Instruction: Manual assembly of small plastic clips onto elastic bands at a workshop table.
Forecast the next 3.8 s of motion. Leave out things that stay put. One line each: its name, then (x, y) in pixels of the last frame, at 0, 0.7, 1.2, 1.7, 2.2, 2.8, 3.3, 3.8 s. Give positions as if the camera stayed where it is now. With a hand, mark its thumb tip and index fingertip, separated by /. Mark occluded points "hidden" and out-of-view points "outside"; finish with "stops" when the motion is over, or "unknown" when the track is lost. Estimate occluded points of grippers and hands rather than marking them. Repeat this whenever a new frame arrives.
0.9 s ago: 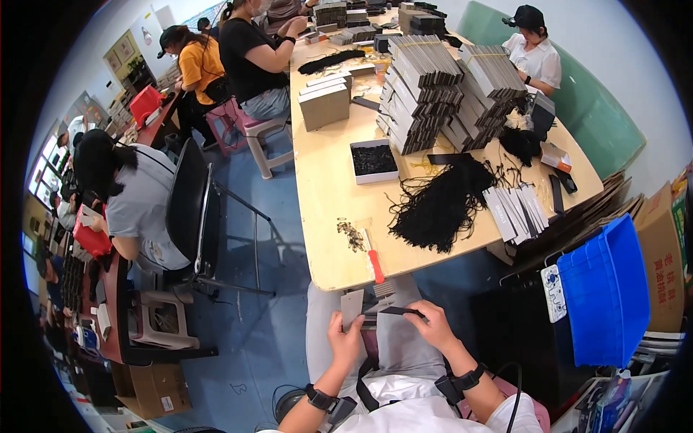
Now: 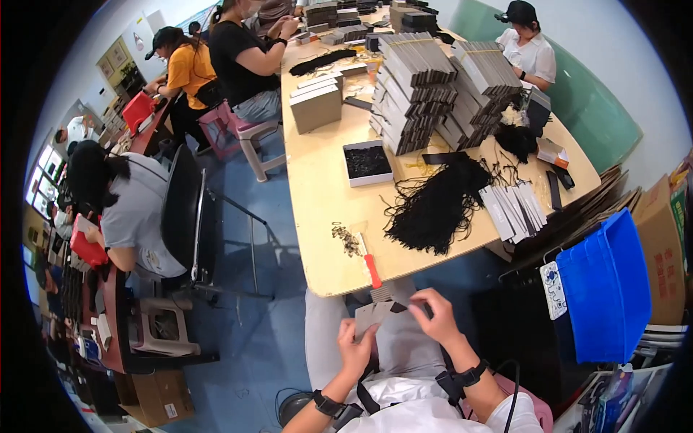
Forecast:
grey card sleeves: (369, 317) (358, 327) (353, 312) (363, 329) (366, 323) (365, 317) (365, 316) (380, 318)
flat black strip: (553, 189) (552, 190) (509, 267) (400, 310) (400, 315) (396, 312) stops
left hand: (376, 328)/(371, 323) (360, 328)/(356, 325) (362, 321)/(359, 318) (368, 333)/(365, 327) (381, 334)/(381, 329) (380, 329)/(377, 324) (376, 329)/(377, 322) (382, 329)/(380, 324)
right hand: (412, 304)/(417, 300) (551, 204)/(558, 210) (519, 248)/(515, 246) (423, 304)/(422, 304) (422, 311)/(421, 312) (412, 311)/(411, 310) (408, 317)/(408, 316) (402, 317)/(404, 309)

